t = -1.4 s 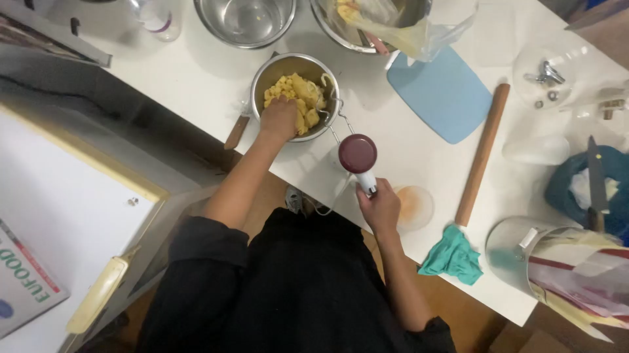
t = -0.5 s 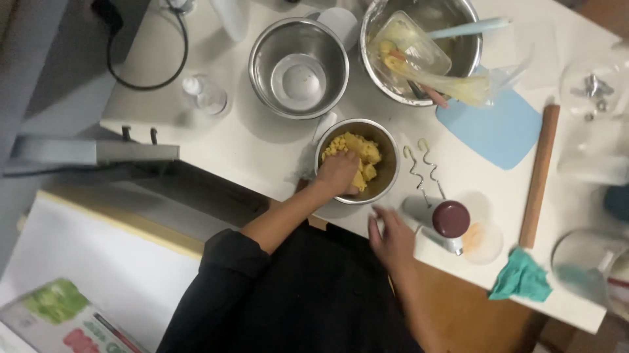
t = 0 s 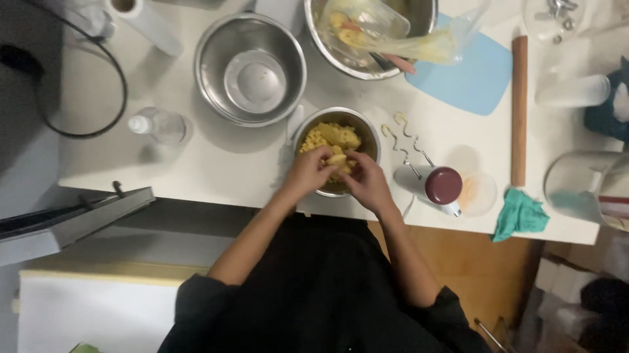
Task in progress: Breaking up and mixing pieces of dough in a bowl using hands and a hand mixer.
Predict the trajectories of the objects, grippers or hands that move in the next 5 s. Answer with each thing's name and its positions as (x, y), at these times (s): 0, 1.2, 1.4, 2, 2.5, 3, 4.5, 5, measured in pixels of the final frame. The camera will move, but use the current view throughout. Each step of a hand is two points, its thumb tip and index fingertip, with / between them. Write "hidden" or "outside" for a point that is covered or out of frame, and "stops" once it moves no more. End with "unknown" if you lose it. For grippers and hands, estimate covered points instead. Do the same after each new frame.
left hand: (337, 167)/(332, 157) (326, 159)/(333, 149) (337, 166)/(339, 150) (337, 161)/(332, 150) (321, 157)/(330, 132) (329, 155)/(338, 131) (335, 155)/(337, 136) (341, 159)/(351, 136)
right hand: (343, 173)/(350, 155) (340, 166)/(343, 156) (343, 164)/(348, 149) (341, 162)/(346, 152) (342, 166)/(345, 142) (339, 159)/(347, 132) (344, 155)/(348, 138) (344, 156)/(351, 141)

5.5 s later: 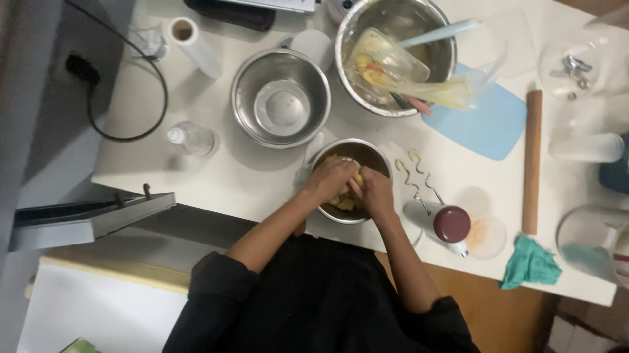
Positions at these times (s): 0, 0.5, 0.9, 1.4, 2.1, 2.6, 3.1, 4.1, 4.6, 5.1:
yellow dough pieces: (346, 186) (349, 181) (349, 181) (351, 177) (346, 180) (345, 182) (346, 181) (345, 175) stops
left hand: (348, 185)/(351, 172) (337, 175)/(355, 159) (348, 165)/(352, 154) (342, 177)/(349, 151) (355, 177)/(355, 153) (350, 166)/(351, 161) (350, 157)/(348, 154) (338, 176)/(344, 161) (340, 183)/(343, 164) (349, 178)/(350, 153)
right hand: (351, 179)/(362, 175) (362, 179)/(366, 159) (361, 176)/(365, 171) (352, 194)/(359, 167) (350, 184)/(361, 163) (351, 174)/(355, 157) (354, 167)/(362, 164) (354, 181)/(354, 166) (348, 183)/(351, 166) (354, 180)/(358, 158)

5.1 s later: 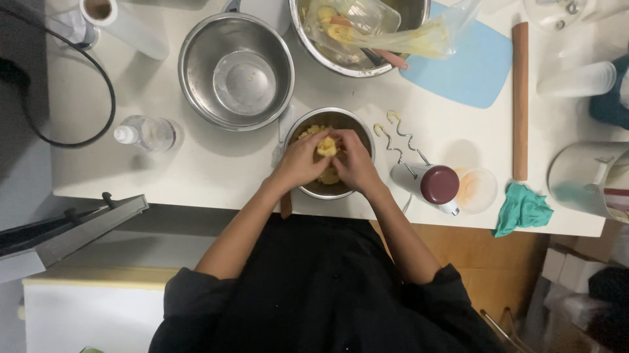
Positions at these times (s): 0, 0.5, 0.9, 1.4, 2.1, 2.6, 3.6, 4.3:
left hand: (328, 157)/(325, 130) (332, 163)/(327, 138) (332, 160)/(326, 140) (333, 159)/(329, 143) (330, 163)/(329, 151) (332, 154)/(321, 145) (330, 150)/(326, 136) (322, 139)/(324, 134)
right hand: (333, 158)/(333, 134) (332, 162)/(332, 136) (336, 163)/(335, 144) (338, 163)/(340, 150) (333, 167)/(340, 152) (330, 162)/(341, 157) (338, 159)/(339, 150) (329, 140)/(325, 145)

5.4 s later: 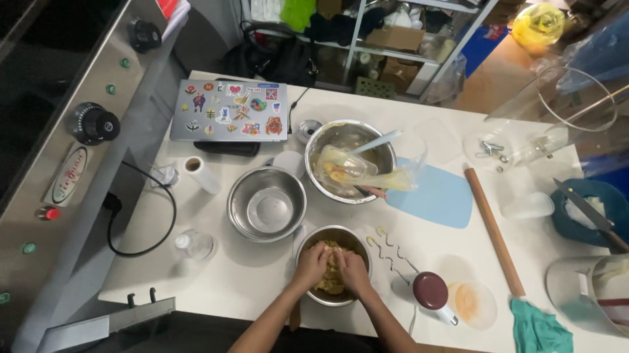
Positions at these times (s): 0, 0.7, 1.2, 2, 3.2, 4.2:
empty steel bowl: (266, 204) (266, 204) (265, 205) (236, 200) (228, 202) (228, 202)
left hand: (329, 249)/(325, 250) (327, 256)/(326, 256) (309, 230)/(305, 229) (292, 206)/(295, 191) (326, 265)/(325, 265) (320, 262)/(317, 269)
right hand: (336, 250)/(337, 259) (335, 259)/(334, 247) (329, 268)/(331, 251) (330, 268)/(331, 256) (334, 264)/(328, 273) (333, 267)/(341, 276)

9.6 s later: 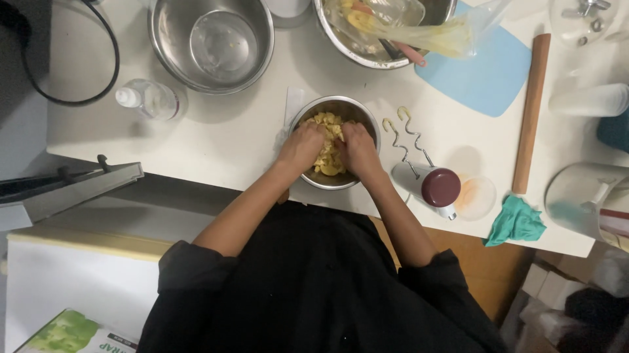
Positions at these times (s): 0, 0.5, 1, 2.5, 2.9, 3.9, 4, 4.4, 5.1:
left hand: (314, 140)/(318, 135) (321, 135)/(319, 133) (320, 145)/(321, 120) (326, 144)/(324, 125) (325, 152)/(335, 129) (333, 150)/(333, 118) (330, 148)/(331, 117) (322, 143)/(325, 127) (336, 134)/(336, 122)
right hand: (337, 142)/(343, 136) (339, 145)/(337, 139) (325, 167)/(336, 122) (342, 141)/(348, 125) (328, 153)/(331, 136) (332, 132)/(332, 129) (334, 128)/(333, 129) (337, 128)/(324, 123) (341, 126)/(336, 115)

